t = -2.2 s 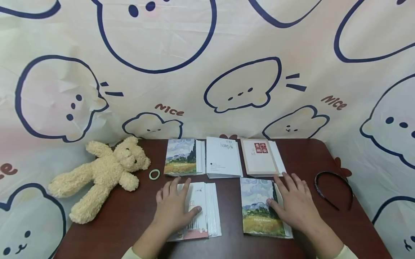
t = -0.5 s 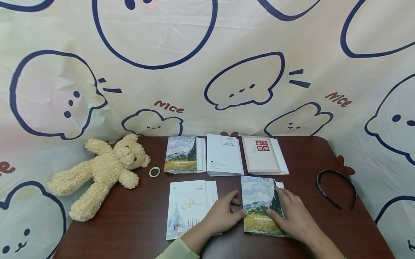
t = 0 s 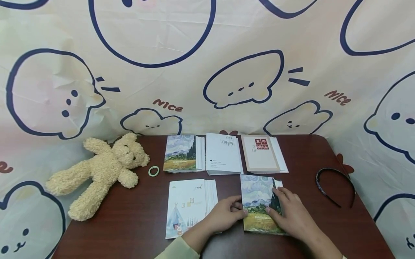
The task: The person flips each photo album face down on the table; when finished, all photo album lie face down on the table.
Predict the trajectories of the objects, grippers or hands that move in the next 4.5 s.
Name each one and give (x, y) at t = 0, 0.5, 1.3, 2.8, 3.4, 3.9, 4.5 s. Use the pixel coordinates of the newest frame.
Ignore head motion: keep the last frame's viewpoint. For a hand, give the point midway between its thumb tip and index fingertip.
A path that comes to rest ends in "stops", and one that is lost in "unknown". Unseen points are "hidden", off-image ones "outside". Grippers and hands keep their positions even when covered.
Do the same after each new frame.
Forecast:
landscape painting photo album with green spine: (264, 205) (261, 203) (258, 199) (244, 195) (242, 194) (242, 193) (249, 193)
left hand: (241, 204) (236, 203) (235, 200) (233, 194) (234, 193) (238, 192) (242, 192)
right hand: (264, 197) (260, 197) (256, 193) (244, 191) (241, 190) (243, 187) (248, 188)

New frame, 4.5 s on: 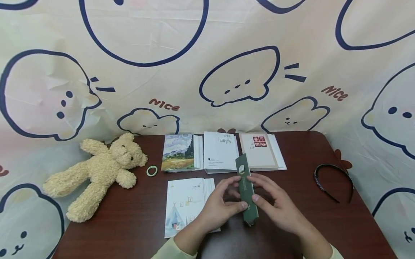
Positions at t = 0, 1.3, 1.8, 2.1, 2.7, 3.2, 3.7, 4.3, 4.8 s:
landscape painting photo album with green spine: (246, 191) (254, 193) (258, 193) (260, 194) (260, 195) (261, 197) stops
left hand: (240, 190) (244, 198) (245, 202) (247, 204) (247, 206) (247, 207) (246, 208) (246, 208) (242, 208)
right hand: (246, 186) (261, 186) (269, 187) (273, 187) (276, 190) (277, 194) (278, 199) (279, 200) (273, 196)

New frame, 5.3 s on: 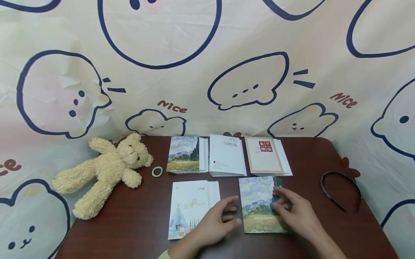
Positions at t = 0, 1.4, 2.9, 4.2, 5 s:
left hand: (235, 208) (197, 198) (174, 200) (171, 198) (168, 199)
right hand: (269, 196) (229, 197) (204, 207) stops

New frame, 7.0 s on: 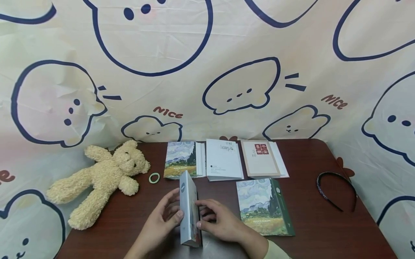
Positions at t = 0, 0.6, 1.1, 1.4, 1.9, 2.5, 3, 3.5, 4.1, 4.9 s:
white photo album with teepee drawing and blue spine: (190, 210) (192, 209) (196, 208) (200, 208) (206, 208) (212, 208) (213, 210) (208, 212) (207, 213) (203, 214)
left hand: (178, 199) (183, 198) (188, 198) (191, 196) (199, 195) (205, 200) (207, 208) (202, 208) (201, 208) (198, 206)
right hand: (192, 212) (192, 207) (196, 203) (199, 201) (207, 202) (215, 203) (220, 202) (217, 205) (218, 205) (218, 210)

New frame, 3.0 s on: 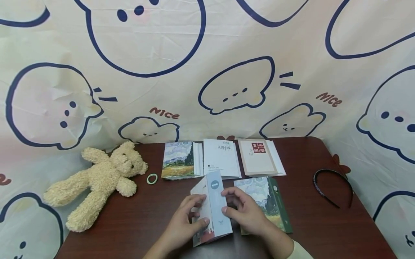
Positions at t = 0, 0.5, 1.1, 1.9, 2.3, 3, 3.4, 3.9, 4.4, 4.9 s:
white photo album with teepee drawing and blue spine: (210, 209) (206, 211) (205, 212) (201, 214) stops
left hand: (204, 208) (199, 208) (198, 207) (196, 206) (198, 202) (204, 191) (215, 187) (227, 183) (233, 172) (238, 168)
right hand: (217, 201) (215, 204) (216, 204) (216, 209) (218, 205) (232, 193) (243, 182) (254, 172) (261, 165) (264, 162)

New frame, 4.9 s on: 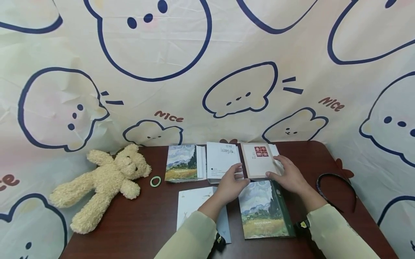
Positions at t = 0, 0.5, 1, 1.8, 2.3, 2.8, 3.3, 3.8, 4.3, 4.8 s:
beige photo album with red characters: (263, 161) (262, 161) (261, 161) (259, 160) (259, 158) (258, 156) (254, 156) (252, 155) stops
left hand: (241, 171) (244, 171) (247, 169) (244, 166) (243, 164) (243, 162) (241, 160) (241, 159) (241, 156) (245, 156)
right hand: (267, 165) (266, 166) (267, 167) (264, 166) (265, 163) (263, 162) (259, 163) (256, 163) (251, 163) (251, 160)

